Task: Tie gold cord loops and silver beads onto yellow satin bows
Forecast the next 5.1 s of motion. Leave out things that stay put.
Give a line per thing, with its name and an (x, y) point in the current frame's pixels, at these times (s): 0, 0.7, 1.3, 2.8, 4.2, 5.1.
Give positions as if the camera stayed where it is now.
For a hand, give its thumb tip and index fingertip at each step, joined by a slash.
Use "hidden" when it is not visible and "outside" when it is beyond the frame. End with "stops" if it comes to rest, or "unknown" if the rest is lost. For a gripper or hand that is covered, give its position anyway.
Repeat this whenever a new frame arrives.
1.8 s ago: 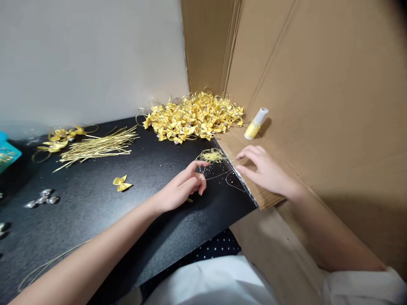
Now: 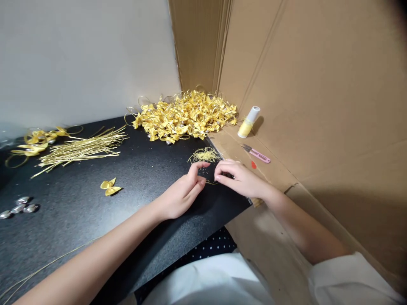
pink thread snips: (257, 153) (257, 151) (222, 199) (274, 173) (267, 163) (267, 163)
long thin gold cord: (209, 183) (207, 176) (208, 173) (194, 172) (161, 279) outside
left hand: (205, 180)/(210, 168) (203, 180)/(210, 166) (207, 179)/(215, 164) (195, 173)/(199, 157) outside (14, 243)/(104, 220)
right hand: (217, 174)/(219, 179) (261, 148)/(260, 155) (227, 188)/(216, 202) (266, 172)/(268, 183) outside/(46, 286) (63, 180)/(74, 175)

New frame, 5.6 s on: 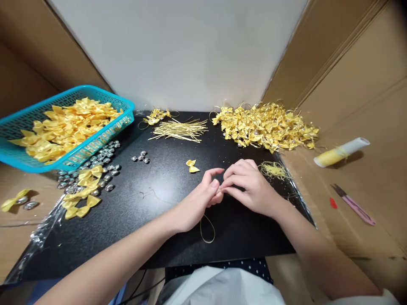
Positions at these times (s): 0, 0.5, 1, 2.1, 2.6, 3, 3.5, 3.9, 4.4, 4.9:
long thin gold cord: (205, 217) (204, 203) (201, 206) (221, 187) (221, 184) (219, 186) (219, 184) (218, 183) (220, 188) (220, 189)
left hand: (216, 176)/(225, 174) (210, 173)/(210, 182) (212, 176)/(215, 178) (219, 190)/(220, 195) (219, 187)/(221, 190) (217, 186)/(217, 191) (217, 187)/(218, 192) (218, 187)/(219, 191) (219, 191)/(218, 199) (217, 191)/(215, 202)

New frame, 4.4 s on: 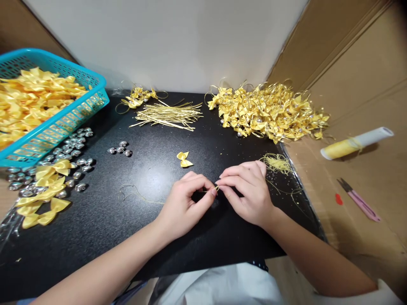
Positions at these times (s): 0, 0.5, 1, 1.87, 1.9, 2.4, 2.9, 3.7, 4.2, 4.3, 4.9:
long thin gold cord: (216, 188) (216, 189) (213, 188) (212, 186) (212, 187) (213, 187) (213, 190) (212, 187) (213, 185) (210, 186) (203, 191)
left hand: (215, 191)/(215, 200) (213, 191)/(211, 204) (210, 189)/(209, 203) (210, 186)/(205, 199) (210, 185)/(205, 199) (214, 191)/(206, 204) (210, 186)/(205, 201) (204, 184)/(199, 196) (200, 182)/(197, 193) (201, 180)/(206, 176) (252, 201)/(240, 213)
right hand: (221, 184)/(220, 186) (219, 183)/(218, 185) (215, 188)/(217, 188) (224, 190)/(225, 176) (221, 193)/(222, 176) (215, 189)/(217, 182) (220, 189)/(221, 180) (223, 192)/(222, 187) (232, 186)/(232, 181) (230, 187)/(231, 183) (260, 204)/(254, 206)

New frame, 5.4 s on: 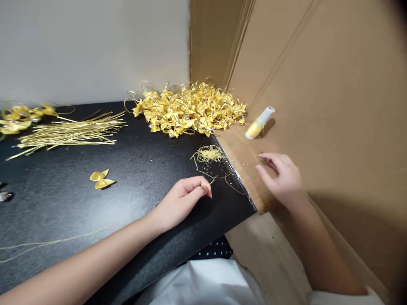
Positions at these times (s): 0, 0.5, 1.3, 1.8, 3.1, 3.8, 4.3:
pink thread snips: (271, 166) (274, 164) (235, 177) (233, 176) (261, 182) stops
long thin gold cord: (156, 206) (220, 168) (217, 168) (217, 169) (141, 251) (147, 247) (140, 239)
left hand: (206, 189)/(207, 201) (220, 172)/(220, 181) (216, 170)/(217, 181) (216, 171)/(216, 182) outside outside outside
right hand: (257, 169)/(255, 162) (271, 164)/(271, 166) (233, 173)/(226, 186) (227, 172)/(225, 184) (92, 230)/(93, 225) (12, 239)/(33, 233) (7, 257)/(20, 249)

